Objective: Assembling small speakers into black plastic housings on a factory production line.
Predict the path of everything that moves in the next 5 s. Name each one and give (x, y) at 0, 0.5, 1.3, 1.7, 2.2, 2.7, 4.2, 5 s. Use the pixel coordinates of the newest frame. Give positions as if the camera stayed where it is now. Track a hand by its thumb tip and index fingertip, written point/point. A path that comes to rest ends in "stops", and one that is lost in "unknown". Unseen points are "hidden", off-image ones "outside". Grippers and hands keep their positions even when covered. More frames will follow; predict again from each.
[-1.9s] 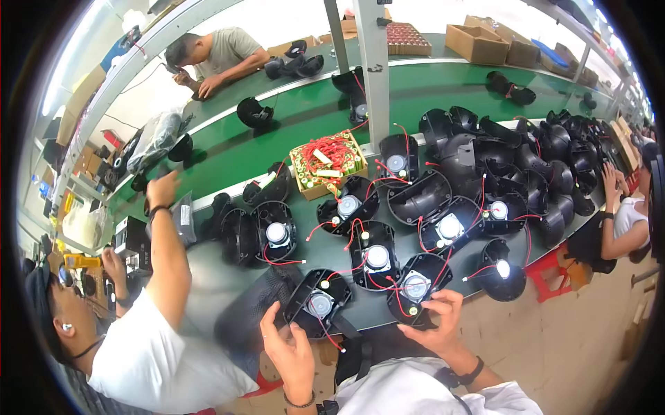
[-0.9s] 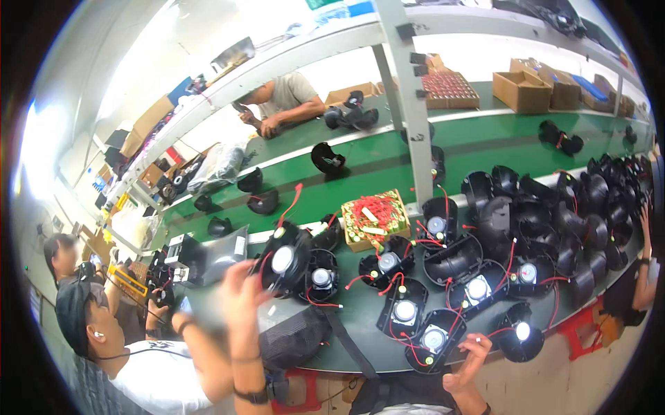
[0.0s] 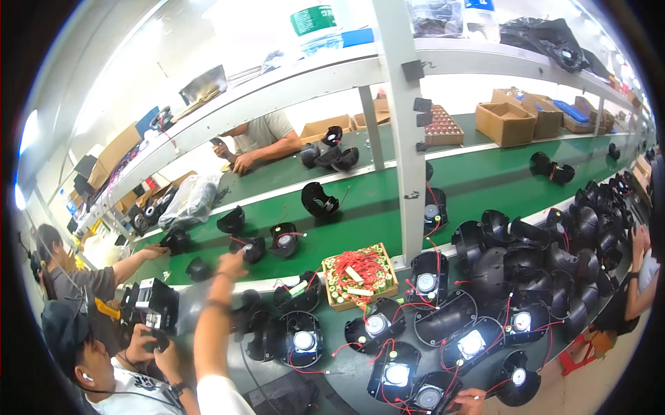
black housing with speaker and red wires: (249, 249) (258, 241) (477, 400) hidden hidden hidden outside (349, 393)
curved black plastic shell: (319, 199) (319, 199) (319, 199) (358, 201) (329, 187) (334, 172) stops
left hand: (248, 258)/(234, 251) (260, 247)/(261, 243) (364, 215)/(355, 202) (346, 200)/(342, 193) (319, 191)/(315, 195) (326, 198)/(320, 195) outside/(345, 408) (323, 383)/(349, 372)
right hand: outside/(458, 398) (448, 412)/(462, 390) (471, 411)/(505, 386) outside/(490, 392) unknown

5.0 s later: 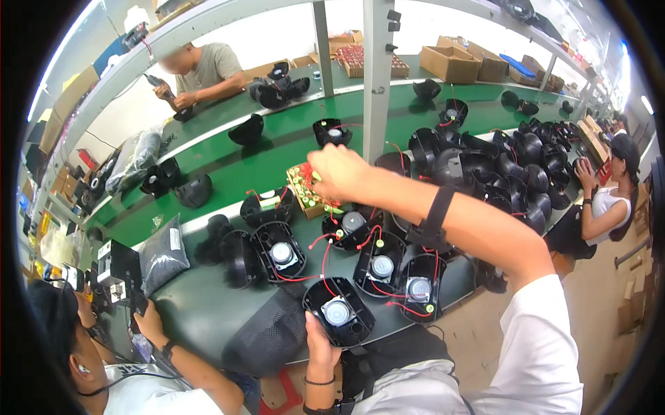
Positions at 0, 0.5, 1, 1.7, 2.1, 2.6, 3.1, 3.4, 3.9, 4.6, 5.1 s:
black housing with speaker and red wires: (339, 312) (344, 318) (366, 336) (385, 331) (399, 325) (455, 236) (323, 112) (319, 125) (347, 104) stops
black housing with speaker: hidden hidden hidden hidden hidden hidden hidden (215, 131) (215, 131) (195, 149) (207, 132)
green battery with red lead: hidden (314, 163) (390, 338) (397, 352) (399, 353) (462, 253) (355, 155) (327, 132) (354, 112) stops
left hand: (304, 311)/(325, 293) (317, 312)/(321, 291) (334, 340)/(338, 308) (364, 342)/(361, 307) (350, 338)/(340, 304) (278, 283)/(254, 264) (251, 156)/(254, 155) (274, 158)/(273, 161) (206, 169)/(203, 171) (191, 189)/(184, 175) (193, 181)/(180, 178)
right hand: (321, 183)/(322, 166) (317, 172)/(316, 152) (401, 347)/(398, 331) (411, 362)/(410, 352) (410, 369)/(402, 351) (520, 251)/(523, 241) (522, 255)/(511, 252) (522, 261)/(509, 257) (523, 259)/(511, 255) (528, 260)/(517, 258) (521, 256)/(510, 254)

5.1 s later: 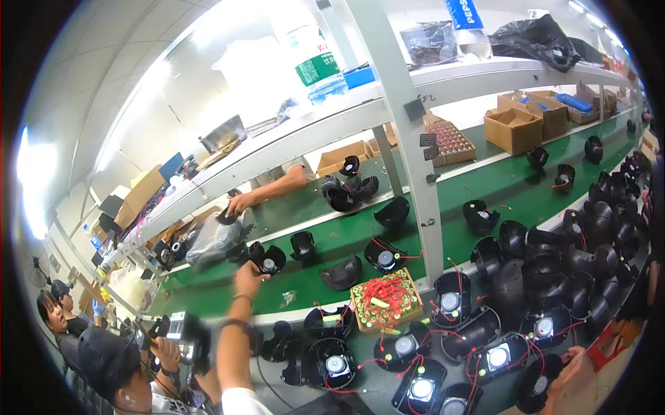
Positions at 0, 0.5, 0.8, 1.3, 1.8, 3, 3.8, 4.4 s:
black housing with speaker: (270, 259) (272, 285) (281, 270) (300, 222) stops
black housing with speaker and red wires: (539, 384) (539, 384) (539, 384) (534, 379) (541, 382) outside outside outside
left hand: (268, 278)/(255, 273) (272, 291)/(261, 292) (279, 277)/(270, 280) (243, 277)/(241, 271) outside/(333, 411) outside (292, 400)/(291, 383) outside/(357, 412)
right hand: (579, 355)/(570, 352) (577, 349)/(566, 350) (580, 355)/(570, 355) (576, 350)/(564, 351) (578, 370)/(581, 367) outside (389, 297)/(389, 288) (374, 262)/(373, 247)

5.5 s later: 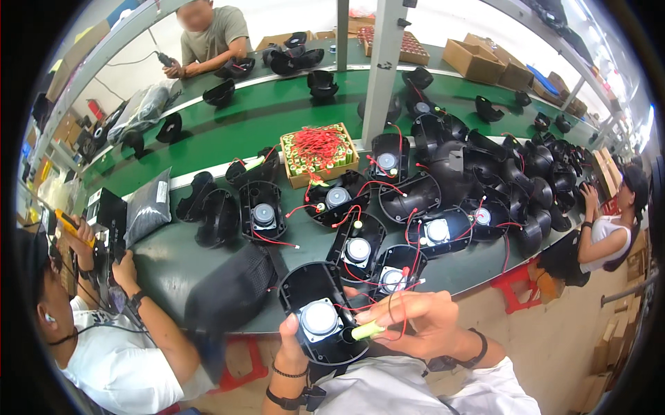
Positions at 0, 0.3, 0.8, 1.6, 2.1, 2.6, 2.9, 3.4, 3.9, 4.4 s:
black housing with speaker and red wires: (322, 314) (329, 312) (336, 314) (311, 315) (293, 286) (294, 299) (298, 308) (300, 300) (294, 333) (306, 296)
empty black plastic shell: (379, 109) (379, 109) (379, 109) (379, 109) (379, 109) (379, 109) (427, 104) (510, 88) (371, 329) (390, 317)
green battery with red lead: (367, 330) (357, 333) (363, 335) (336, 331) (313, 300) (317, 313) (322, 322) (325, 312) (324, 347) (330, 308)
left hand: (286, 316)/(332, 278) (293, 300)/(345, 279) (297, 295)/(352, 283) (262, 298)/(294, 292) (265, 283)/(286, 277) (260, 275)/(278, 268) (245, 283)/(261, 272) (277, 302)/(289, 285) (264, 337)/(266, 311) (276, 296)/(268, 282)
right hand: (377, 334)/(376, 315) (370, 344)/(367, 334) (374, 346)/(381, 344) (368, 350)/(369, 317) (411, 319)/(396, 304) (436, 130)/(436, 116) (417, 118)/(413, 101) (482, 169)/(493, 148) (384, 357)/(379, 356) (405, 341)/(400, 338)

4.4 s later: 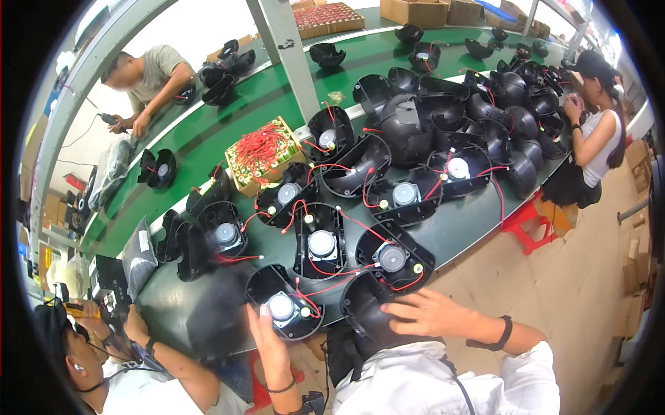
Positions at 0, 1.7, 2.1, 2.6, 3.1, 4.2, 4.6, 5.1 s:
black housing with speaker and red wires: (284, 304) (250, 283) stops
empty black plastic shell: (372, 308) (354, 310) stops
black housing with speaker and red wires: (161, 169) (151, 171) (185, 178) (242, 315) (254, 334) (257, 334) (265, 333) (234, 342)
green battery with red lead: (306, 312) (272, 300) stops
left hand: (262, 309)/(255, 296) (151, 190)/(146, 188) (150, 181)/(159, 178) (231, 341)/(220, 294) (244, 356)/(257, 317) (257, 350)/(260, 323) (255, 343)/(256, 319) (233, 354)/(245, 305)
right hand: (406, 324)/(398, 323) (454, 312)/(459, 307) (394, 271)/(383, 153) (297, 360)/(277, 269) (274, 178)/(270, 173) (252, 130)/(249, 131) (249, 157)/(244, 147) (231, 104)/(233, 93)

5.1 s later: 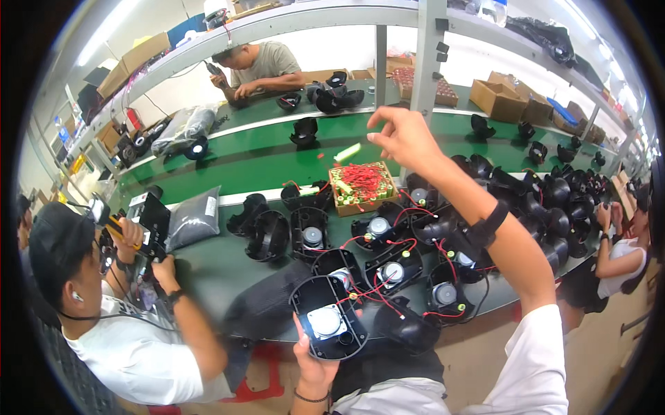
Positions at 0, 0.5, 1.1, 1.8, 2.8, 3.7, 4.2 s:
black housing with speaker and red wires: (327, 319) (331, 329) (323, 329) (323, 331) (332, 335) (331, 326) (356, 326)
green battery with red lead: hidden hidden hidden hidden (344, 142) (337, 201) (380, 331)
left hand: (298, 334)/(318, 299) (301, 345)/(324, 310) (298, 347)/(314, 310) (306, 347)/(302, 323) (307, 346)/(315, 306) (303, 339)/(319, 303) (337, 342)/(330, 296)
right hand: (372, 139)/(374, 130) (345, 217)/(343, 205) (366, 161)/(361, 146) (345, 196)/(342, 172) (354, 141)/(350, 137) (342, 213)/(333, 187) (391, 341)/(387, 321)

